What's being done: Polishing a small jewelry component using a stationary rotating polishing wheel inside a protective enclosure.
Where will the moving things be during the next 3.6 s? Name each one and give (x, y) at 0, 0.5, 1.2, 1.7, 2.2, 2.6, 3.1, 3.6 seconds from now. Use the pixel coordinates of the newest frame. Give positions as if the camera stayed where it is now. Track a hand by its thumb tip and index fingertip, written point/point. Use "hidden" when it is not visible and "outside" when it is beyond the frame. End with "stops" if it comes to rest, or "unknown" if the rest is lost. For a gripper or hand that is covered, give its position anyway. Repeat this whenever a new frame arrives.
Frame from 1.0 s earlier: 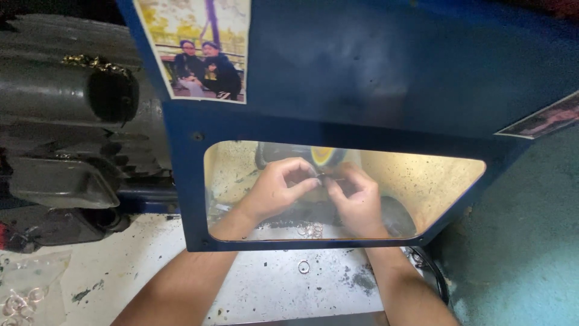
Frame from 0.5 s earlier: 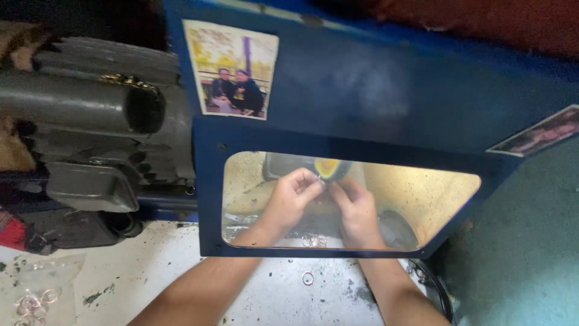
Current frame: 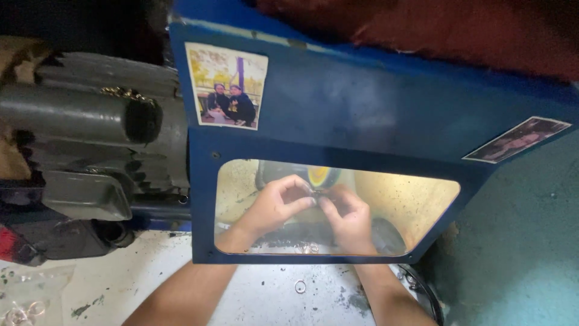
small silver ring: (316, 193) (315, 190) (318, 197) (310, 187) (295, 182) (293, 181) (290, 177) (294, 179)
green polishing compound block: hidden hidden hidden hidden (304, 200) (303, 206) (315, 194) (321, 199)
left hand: (315, 197)/(310, 192) (312, 189)/(315, 192) (317, 196)/(316, 194) (309, 186)/(313, 191) (293, 181)/(294, 186) (291, 182)/(291, 185) (288, 177)/(290, 180) (292, 179)/(294, 182)
right hand: (318, 197)/(321, 195) (315, 189)/(312, 190) (317, 199)/(319, 194) (313, 191)/(312, 191) (300, 211)/(305, 195) (297, 212)/(305, 197) (300, 198)/(319, 186) (303, 203)/(319, 189)

